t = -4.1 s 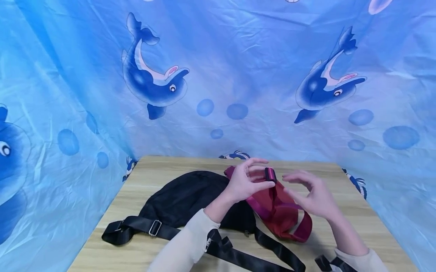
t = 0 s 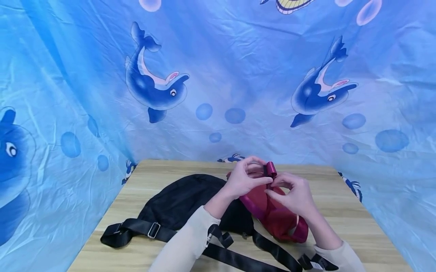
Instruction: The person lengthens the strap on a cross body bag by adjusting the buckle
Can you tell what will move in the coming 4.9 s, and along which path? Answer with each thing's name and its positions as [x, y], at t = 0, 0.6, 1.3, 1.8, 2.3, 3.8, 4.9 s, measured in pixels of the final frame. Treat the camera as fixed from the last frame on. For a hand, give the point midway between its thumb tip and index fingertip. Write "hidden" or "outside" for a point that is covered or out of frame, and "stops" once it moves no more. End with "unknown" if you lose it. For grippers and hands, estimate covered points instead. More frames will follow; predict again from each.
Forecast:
left hand: [266, 173] [261, 173] [266, 184] [269, 185] [270, 182] [264, 173] [261, 169]
right hand: [266, 190] [273, 199] [269, 187] [274, 183] [275, 174] [267, 191] [266, 173]

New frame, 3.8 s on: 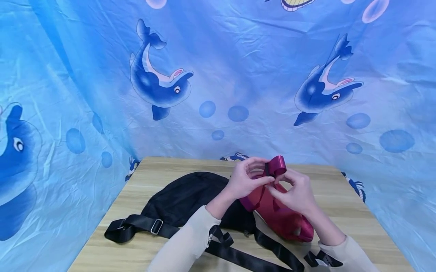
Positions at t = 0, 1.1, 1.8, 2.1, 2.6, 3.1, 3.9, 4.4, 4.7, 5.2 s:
left hand: [267, 170] [265, 166] [263, 167] [264, 169] [267, 178] [265, 175] [263, 171] [261, 168] [259, 164] [259, 164]
right hand: [270, 188] [269, 170] [266, 184] [267, 172] [269, 177] [271, 172] [270, 157] [263, 170] [262, 176] [263, 180]

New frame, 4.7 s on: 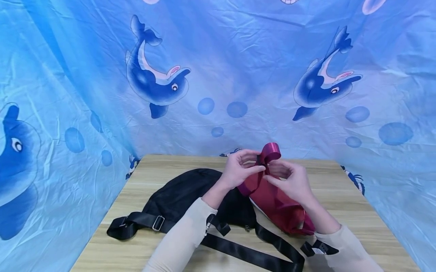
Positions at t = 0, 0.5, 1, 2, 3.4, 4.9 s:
left hand: [260, 161] [260, 161] [261, 163] [260, 162] [265, 169] [257, 162]
right hand: [263, 172] [264, 177] [263, 179] [264, 183] [273, 167] [259, 172]

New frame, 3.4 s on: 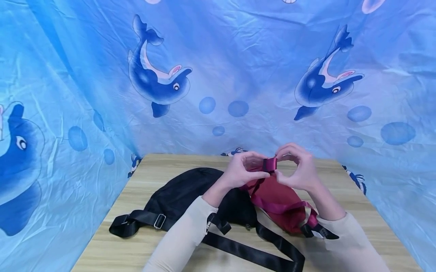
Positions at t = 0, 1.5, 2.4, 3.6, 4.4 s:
left hand: [265, 168] [258, 160] [258, 161] [263, 162] [263, 161]
right hand: [274, 165] [259, 170] [262, 183] [266, 164] [273, 150]

